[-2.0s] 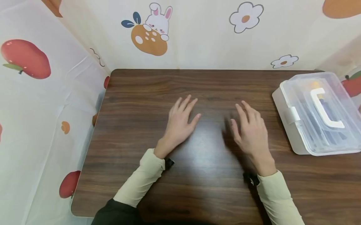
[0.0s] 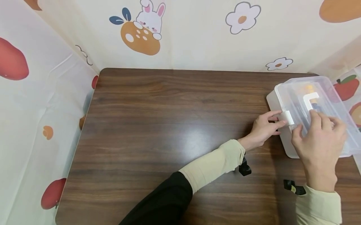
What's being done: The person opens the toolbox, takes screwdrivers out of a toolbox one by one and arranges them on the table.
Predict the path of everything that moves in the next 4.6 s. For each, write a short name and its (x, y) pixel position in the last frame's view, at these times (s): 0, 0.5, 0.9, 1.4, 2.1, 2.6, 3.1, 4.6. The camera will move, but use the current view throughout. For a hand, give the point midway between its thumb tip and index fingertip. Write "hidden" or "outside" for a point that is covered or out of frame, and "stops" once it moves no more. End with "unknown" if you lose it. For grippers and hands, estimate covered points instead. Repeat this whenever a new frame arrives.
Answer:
white toolbox with clear lid: (314, 117) (308, 117) (300, 116) (288, 115) (267, 112) (250, 112) (237, 114) (233, 114)
left hand: (287, 116) (281, 117) (273, 119) (261, 121) (243, 124) (230, 129) (220, 133) (219, 132)
right hand: (311, 119) (302, 119) (293, 119) (281, 119) (264, 121) (249, 123) (237, 126) (274, 103)

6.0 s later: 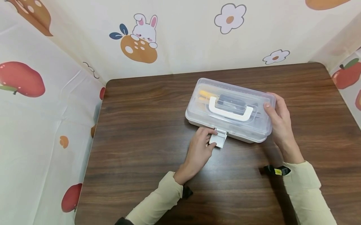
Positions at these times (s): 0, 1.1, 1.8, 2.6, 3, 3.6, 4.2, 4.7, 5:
white toolbox with clear lid: (230, 111) (230, 110) (230, 110) (222, 119) (219, 122) (219, 121) (217, 115) (217, 113) (217, 111)
left hand: (217, 140) (192, 122) (192, 111) (184, 126) (182, 129) (175, 109) (171, 90) (171, 79) (172, 78)
right hand: (268, 98) (282, 110) (268, 125) (262, 129) (263, 123) (274, 103) (271, 86) (264, 77) (261, 75)

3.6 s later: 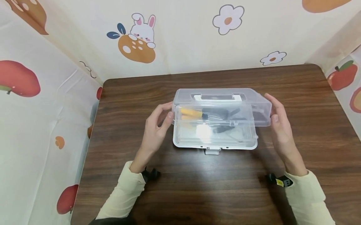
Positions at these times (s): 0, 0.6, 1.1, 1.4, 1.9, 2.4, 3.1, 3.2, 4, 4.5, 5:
white toolbox with clear lid: (217, 121) (216, 116) (215, 113) (215, 112) (215, 111) stops
small black screwdriver: (224, 129) (224, 129) (224, 129) (224, 129) (224, 129) (224, 129) (224, 129) (224, 129) (224, 129) (218, 106) (219, 106)
left hand: (173, 110) (169, 91) (169, 79) (170, 79) (171, 81) (173, 86) (174, 89) (174, 90) (176, 95) (174, 82) (179, 79)
right hand: (271, 104) (268, 87) (262, 78) (259, 76) (255, 77) (250, 84) (249, 88) (249, 88) (230, 105) (224, 110) (224, 109)

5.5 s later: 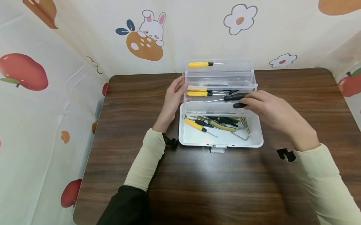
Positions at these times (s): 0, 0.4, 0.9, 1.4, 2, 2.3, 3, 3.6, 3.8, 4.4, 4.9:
small black screwdriver: (243, 105) (271, 106) (269, 121) (269, 125) hidden hidden (269, 126) stops
right hand: (246, 107) (273, 108) (270, 122) (268, 125) (263, 122) (256, 122) (206, 132) (196, 133) (197, 133) (197, 129) (199, 132)

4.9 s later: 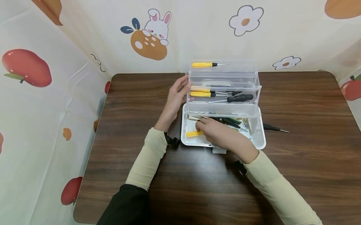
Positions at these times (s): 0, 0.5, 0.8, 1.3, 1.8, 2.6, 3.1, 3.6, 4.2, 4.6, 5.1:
yellow-handled screwdriver: (202, 133) (220, 129) (241, 122) (272, 122) (278, 133) (275, 137) stops
large black screwdriver: (233, 99) (233, 99) (233, 99) (233, 99) (233, 99) (233, 99) (233, 99) (233, 99) (234, 102) (234, 103) (240, 102)
right hand: (202, 132) (221, 130) (242, 126) (277, 125) (280, 135) (280, 129) (258, 108) (241, 100) (240, 102) (240, 103) (247, 103)

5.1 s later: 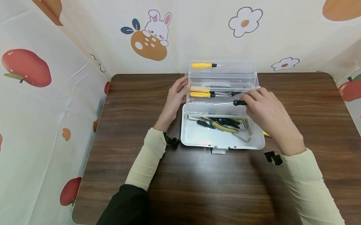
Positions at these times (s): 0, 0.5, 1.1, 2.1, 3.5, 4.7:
large black screwdriver: (240, 103) (272, 106) (284, 119) (279, 125) hidden hidden
right hand: (247, 103) (280, 108) (292, 121) (285, 118) (211, 63) (205, 69)

